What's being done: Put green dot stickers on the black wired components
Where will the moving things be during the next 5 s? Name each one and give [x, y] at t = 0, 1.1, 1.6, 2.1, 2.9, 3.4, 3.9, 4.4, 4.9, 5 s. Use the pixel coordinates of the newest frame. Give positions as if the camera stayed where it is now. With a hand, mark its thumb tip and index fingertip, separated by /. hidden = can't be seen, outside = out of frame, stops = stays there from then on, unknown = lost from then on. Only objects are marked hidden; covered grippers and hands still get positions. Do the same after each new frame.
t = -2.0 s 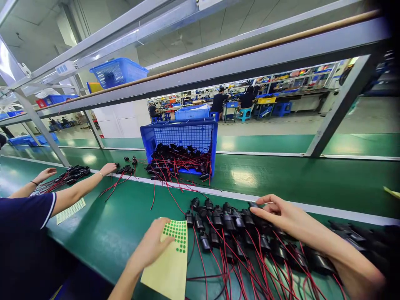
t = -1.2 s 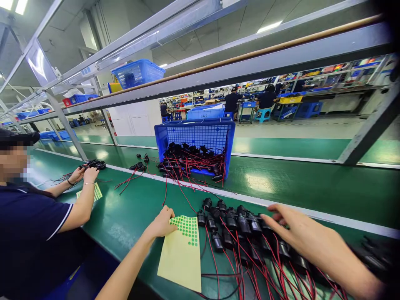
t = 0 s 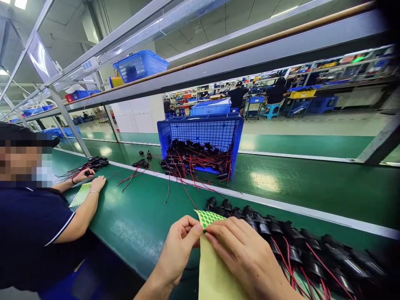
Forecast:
yellow sheet of green dot stickers: [216, 258] [179, 239] stops
black wired component: hidden hidden [207, 141] [209, 217] [223, 248] [222, 248] [221, 247] [217, 243] [220, 240] [220, 241]
green dot sticker: [204, 231] hidden hidden hidden hidden hidden hidden [224, 247] [219, 247] [219, 248]
left hand: [206, 223]/[203, 234] [227, 173]/[228, 168] [217, 143]/[215, 143] [228, 239]/[217, 210] [232, 270]/[223, 240] [232, 268]/[222, 239] [229, 261]/[221, 238] [224, 260]/[222, 238] [218, 250]/[223, 233] [220, 248]/[225, 235]

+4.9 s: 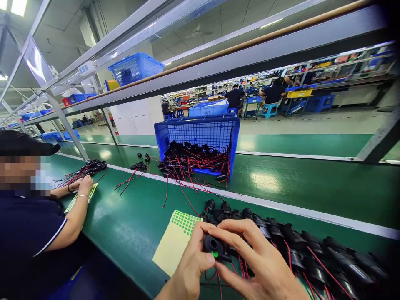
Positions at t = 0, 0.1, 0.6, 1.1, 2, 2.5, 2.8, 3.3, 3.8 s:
black wired component: [216, 247] [215, 248] [213, 250] [213, 251] [214, 251] [216, 254] [217, 248] [227, 264] [230, 280]
green dot sticker: [215, 254] [215, 255] hidden hidden [214, 258] [217, 262] [221, 252] [228, 271] [235, 292]
left hand: [213, 257]/[220, 239] [215, 255]/[221, 241] [214, 258]/[218, 243] [212, 266]/[219, 246] [212, 261]/[220, 243] [214, 264]/[222, 244] [218, 262]/[218, 235] [227, 283]/[224, 257] outside/[221, 271]
right hand: [222, 247]/[207, 227] [223, 249]/[206, 228] [221, 251]/[205, 230] [219, 255]/[206, 237] [219, 251]/[205, 231] [224, 256]/[207, 239] [222, 258]/[206, 233] [238, 276]/[220, 260] [227, 263]/[222, 273]

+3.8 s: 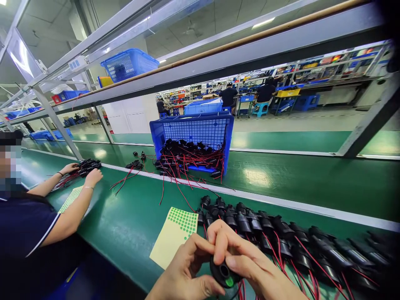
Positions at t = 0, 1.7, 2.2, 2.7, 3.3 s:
yellow sheet of green dot stickers: [174, 238] [174, 238] [178, 237] [188, 266] [195, 264]
black wired component: [225, 271] [331, 237] [399, 258] hidden hidden
green dot sticker: [229, 282] [334, 222] hidden hidden hidden
left hand: [227, 298]/[217, 263] [169, 221]/[163, 212] [167, 217]/[162, 217] [188, 223]/[185, 215] [197, 237]/[199, 219]
right hand: [222, 255]/[217, 265] [318, 219]/[312, 231] outside [283, 217]/[286, 220] [221, 243]/[212, 246]

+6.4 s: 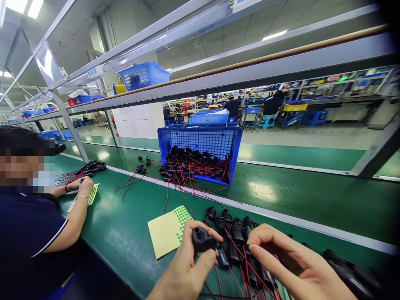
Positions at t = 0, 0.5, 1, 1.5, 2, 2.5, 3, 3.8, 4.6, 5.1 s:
black wired component: [203, 240] [220, 261] [221, 262] [221, 261] [219, 257] [221, 254] stops
green dot sticker: [248, 247] [235, 267] hidden hidden hidden [223, 260] [220, 262] hidden [221, 256] [221, 256]
left hand: [214, 250]/[213, 236] [228, 272]/[220, 252] [227, 271]/[222, 255] [226, 268]/[220, 252] [227, 265]/[221, 247] [227, 270]/[225, 245] [218, 259]/[226, 246] [215, 261]/[226, 244] [216, 254]/[227, 242] [216, 255]/[226, 246]
right hand: [246, 240]/[249, 252] [237, 261]/[240, 276] [239, 263]/[241, 279] [235, 263]/[234, 277] [229, 255]/[222, 246] [225, 261]/[212, 242] [224, 259]/[217, 240] [225, 256]/[217, 242] [224, 254]/[217, 236] [226, 257]/[217, 242]

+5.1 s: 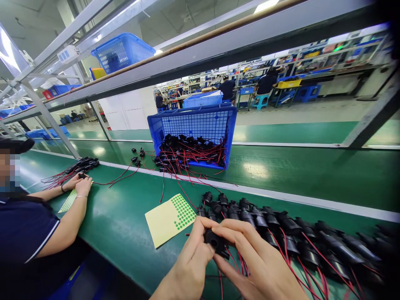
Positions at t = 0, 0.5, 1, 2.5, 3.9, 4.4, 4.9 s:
black wired component: [216, 242] [217, 239] [216, 241] [216, 242] [221, 249] [237, 213] [225, 214]
green dot sticker: [216, 245] [216, 245] hidden [212, 246] [229, 260] hidden hidden
left hand: [211, 244]/[222, 234] [213, 245]/[223, 230] [213, 248]/[222, 234] [213, 250]/[224, 235] [221, 262]/[216, 237] [105, 178]/[117, 179] [177, 218]/[172, 206]
right hand: [222, 245]/[212, 231] [225, 239]/[212, 225] [223, 241]/[209, 224] [227, 245]/[210, 227] [234, 259]/[209, 236] [231, 205]/[236, 205] [220, 213]/[224, 208]

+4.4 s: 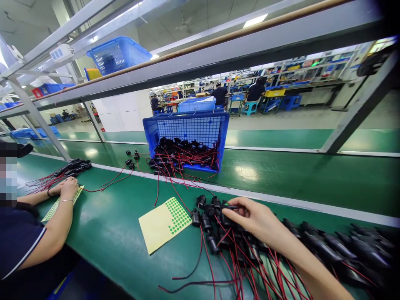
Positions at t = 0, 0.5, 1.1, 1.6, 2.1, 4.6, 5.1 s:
yellow sheet of green dot stickers: [164, 224] [165, 223] [162, 232] [167, 230] [186, 248] [163, 256] [163, 256]
black wired component: [230, 216] [218, 218] hidden hidden hidden hidden hidden
black wired component: hidden hidden hidden hidden hidden [151, 194] [186, 241]
green dot sticker: hidden hidden hidden hidden [190, 231] hidden [236, 237]
left hand: [98, 182]/[110, 183] [171, 222]/[167, 209] [171, 220]/[169, 219] [172, 216]/[171, 216] [189, 223]/[187, 219] [147, 182]/[159, 187] [182, 244]/[192, 230]
right hand: [225, 208]/[228, 208] [213, 216]/[218, 211] [213, 212]/[206, 214] [200, 215]/[201, 210] [198, 230]/[194, 231] unknown

